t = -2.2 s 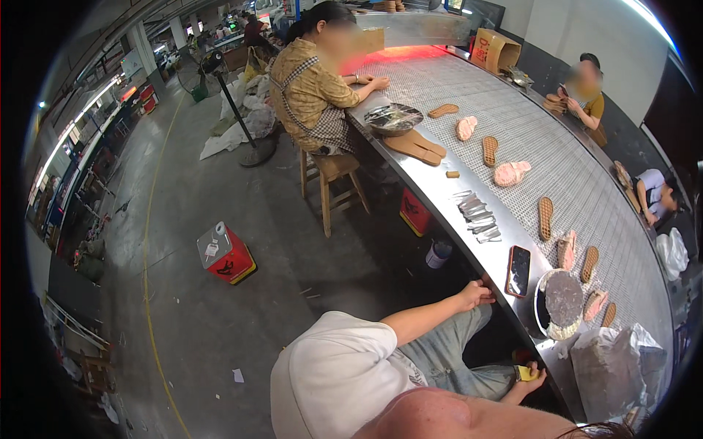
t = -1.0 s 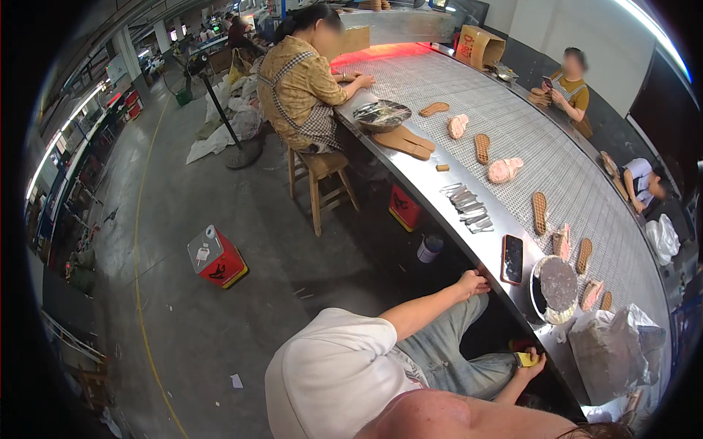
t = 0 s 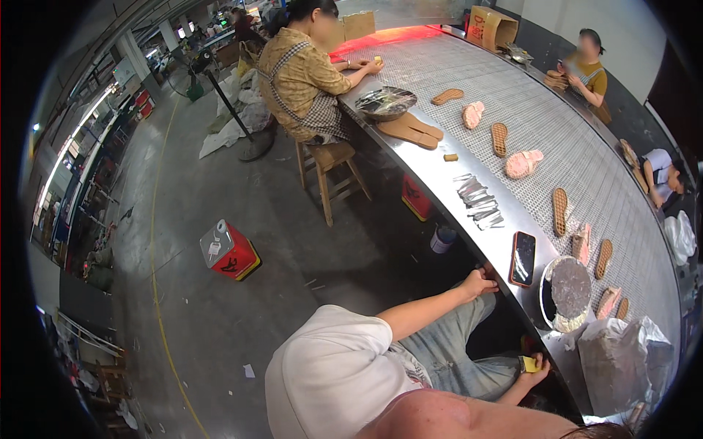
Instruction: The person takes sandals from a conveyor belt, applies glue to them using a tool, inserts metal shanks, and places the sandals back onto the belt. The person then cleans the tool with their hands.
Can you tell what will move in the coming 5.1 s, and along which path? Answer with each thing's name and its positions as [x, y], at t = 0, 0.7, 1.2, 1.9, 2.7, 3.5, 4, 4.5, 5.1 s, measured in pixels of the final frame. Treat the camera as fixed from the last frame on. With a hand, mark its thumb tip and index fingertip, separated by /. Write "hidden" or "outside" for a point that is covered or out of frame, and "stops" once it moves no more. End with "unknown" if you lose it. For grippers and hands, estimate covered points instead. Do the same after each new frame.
left hand: [495, 282]/[497, 271] [493, 277]/[496, 270] [493, 274]/[496, 270] [489, 275]/[492, 270] [487, 276]/[490, 271] [486, 273]/[487, 269] [483, 271]/[487, 270] [479, 272]/[482, 270] [430, 270]/[434, 272]

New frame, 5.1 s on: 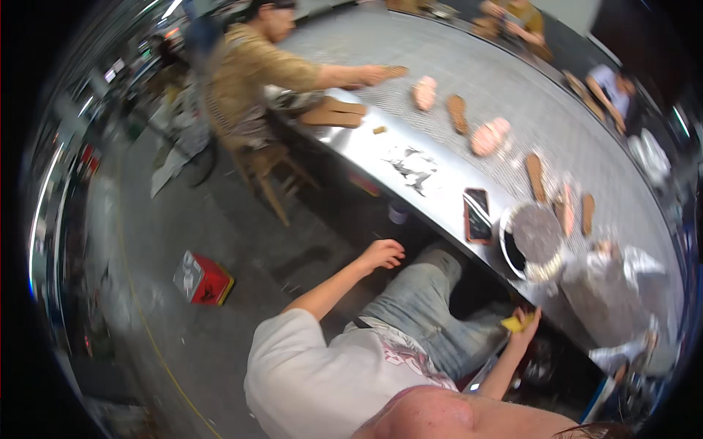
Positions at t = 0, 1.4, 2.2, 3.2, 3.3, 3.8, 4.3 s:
yellow glue scraper: [516, 323] [509, 334] [513, 334] [516, 346] [516, 344] [517, 342] [513, 273]
pink woven sandal: [490, 136] [482, 144] [497, 155] stops
metal shank strip: hidden hidden hidden hidden hidden [500, 323] [497, 253]
metal shank strip: hidden hidden [432, 190] hidden hidden hidden [479, 197]
left hand: [399, 251]/[403, 251] [473, 130]/[474, 130] [431, 190]/[428, 186] [437, 181]/[433, 178] [438, 181]/[434, 177] [440, 168]/[434, 164] [484, 183]/[487, 171]
right hand: [539, 305]/[531, 307] [528, 317]/[526, 322] [535, 313]/[530, 319] [521, 326]/[518, 326] [519, 326]/[516, 325] [512, 327]/[511, 325] [502, 267]/[508, 255]

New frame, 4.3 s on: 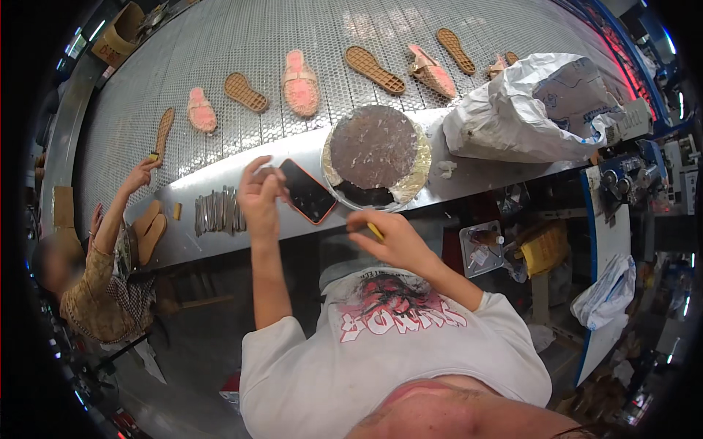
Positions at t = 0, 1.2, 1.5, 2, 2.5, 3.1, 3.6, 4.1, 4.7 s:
yellow glue scraper: [376, 230] [410, 211] [390, 217] [408, 113] [337, 74] [330, 85] [331, 86] [357, 105] [413, 229]
pink woven sandal: [300, 83] [300, 83] [300, 83] [300, 83] [330, 87] [326, 87] [322, 85] [340, 74] [340, 74]
metal shank strip: [342, 230] [381, 200] [375, 171] [363, 117] [336, 90] [317, 72] [317, 74] [335, 67] [335, 67]
metal shank strip: [281, 190] [250, 191] [253, 145] hidden hidden hidden hidden hidden hidden
left hand: [273, 173]/[266, 157] [236, 192]/[230, 189] [261, 136]/[260, 131] [302, 70]/[304, 65] [312, 72]/[317, 75] [312, 74]/[315, 78] [313, 75]/[317, 78] [307, 65]/[305, 63] [226, 126]/[228, 126]
right hand: [358, 237]/[355, 219] [403, 205]/[402, 197] [395, 217]/[386, 205] [375, 125]/[381, 120] [334, 76]/[332, 68] [326, 93]/[327, 81] [331, 89]/[329, 81] [342, 105]/[338, 95] [389, 227]/[389, 221]

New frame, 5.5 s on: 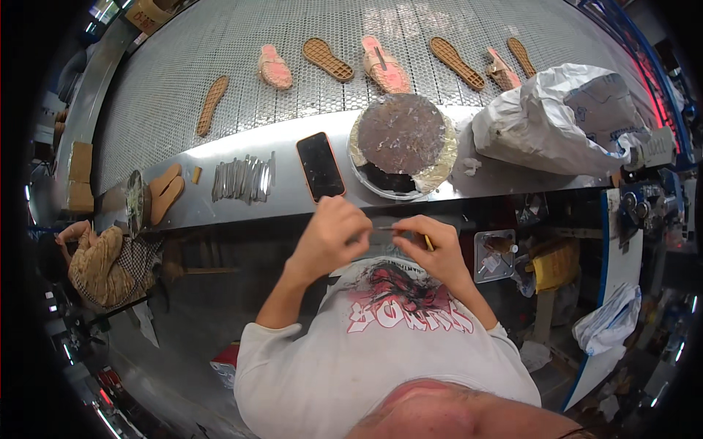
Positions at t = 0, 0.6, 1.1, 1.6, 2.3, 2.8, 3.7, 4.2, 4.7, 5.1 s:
yellow glue scraper: [428, 243] [420, 199] [439, 153] [303, 46] [291, 57] [294, 57] [292, 35] [454, 232] [454, 235] [451, 240]
pink woven sandal: [274, 68] [274, 68] [274, 68] [279, 66] [281, 67] [283, 69] [286, 68] [294, 65] stops
metal shank strip: [382, 228] [396, 191] [377, 162] [321, 97] [284, 57] [289, 63] stops
left hand: [361, 231]/[363, 226] [316, 187]/[312, 182] [261, 72]/[257, 68] [283, 68]/[269, 62] [288, 71]/[277, 64] [291, 72]/[283, 65] [286, 67]/[279, 63] [253, 58]/[259, 59] [246, 65]/[255, 68] [266, 60]/[274, 63]
right hand: [401, 240]/[402, 229] [417, 195]/[418, 189] [403, 161]/[403, 153] [294, 58]/[295, 52] [290, 64]/[289, 54] [293, 70]/[293, 64] [280, 50]/[289, 48] [434, 230]/[443, 241] [456, 197]/[452, 205] [443, 210]/[442, 210]

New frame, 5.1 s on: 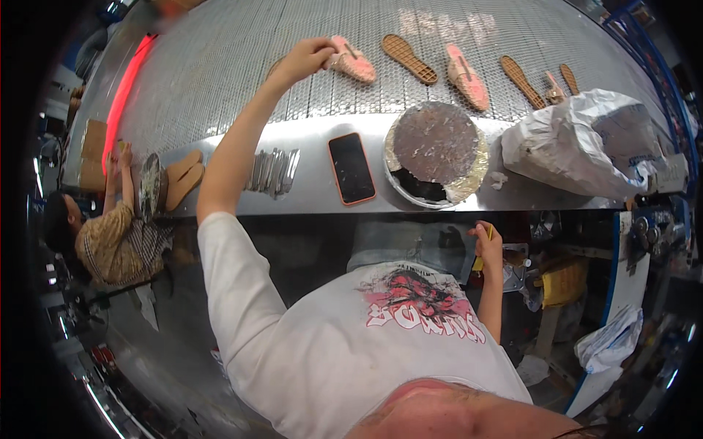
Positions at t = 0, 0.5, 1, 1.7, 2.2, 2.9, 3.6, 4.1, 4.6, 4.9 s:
yellow glue scraper: [482, 252] [480, 238] [480, 235] [480, 233] [473, 244] [370, 213] [320, 198] [318, 193] [319, 224] [319, 228]
pink woven sandal: [350, 60] [365, 69] [365, 69] [365, 69] [365, 69] hidden hidden hidden hidden hidden
metal shank strip: hidden hidden hidden hidden [293, 304] [293, 304] [299, 303] [310, 315] [321, 326] [339, 346]
metal shank strip: hidden hidden hidden hidden [288, 275] [302, 231] [311, 206] [312, 217] [313, 227] [314, 234]
metal shank strip: hidden hidden hidden hidden hidden hidden hidden [316, 334] [316, 334] [327, 349]
left hand: [330, 48]/[336, 53] [337, 231]/[341, 231] [299, 196]/[310, 197] [300, 194]/[311, 196] [308, 186]/[320, 188] [278, 288]/[277, 284] [302, 304]/[292, 302] [305, 301]/[302, 303] [318, 327]/[316, 329] [336, 337]/[336, 341]
right hand: [478, 223]/[476, 223] [497, 203]/[493, 212] [495, 199]/[490, 207] [496, 196]/[489, 206] [481, 204]/[472, 209] [312, 237]/[312, 235] [320, 202]/[321, 196] [320, 201]/[321, 194] [321, 230]/[323, 228] [324, 227]/[326, 222]

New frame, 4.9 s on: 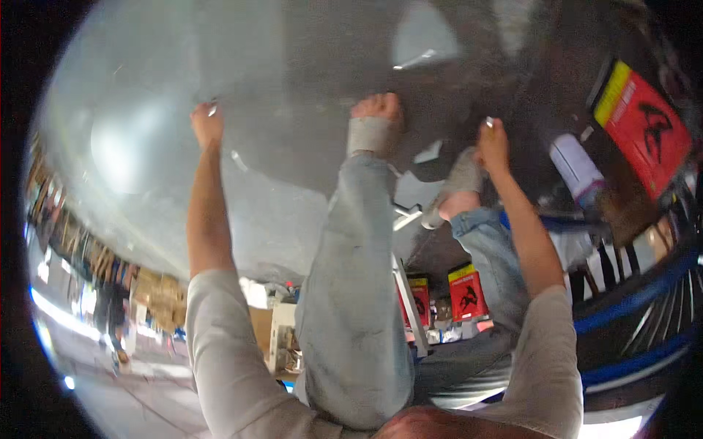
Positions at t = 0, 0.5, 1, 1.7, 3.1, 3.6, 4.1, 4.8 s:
yellow glue scraper: [492, 126] [482, 120] [472, 115] [465, 71] [440, 153] [431, 193] [454, 307] [537, 404]
metal shank strip: [489, 123] [477, 120] [474, 100] [403, 51] hidden [450, 156] [514, 281] [557, 416]
left hand: [227, 104]/[219, 101] [230, 138]/[226, 142] [249, 157]/[246, 161] [373, 130]/[367, 124] [395, 112]/[390, 101] [392, 108]/[387, 98] [284, 228]/[285, 224] [575, 438]/[586, 427]
right hand: [486, 128]/[490, 129] [458, 120]/[469, 124] [466, 105]/[467, 103] [420, 70]/[428, 60] [423, 150]/[424, 157] [428, 160]/[421, 163] [484, 285]/[471, 281] [547, 410]/[549, 400]

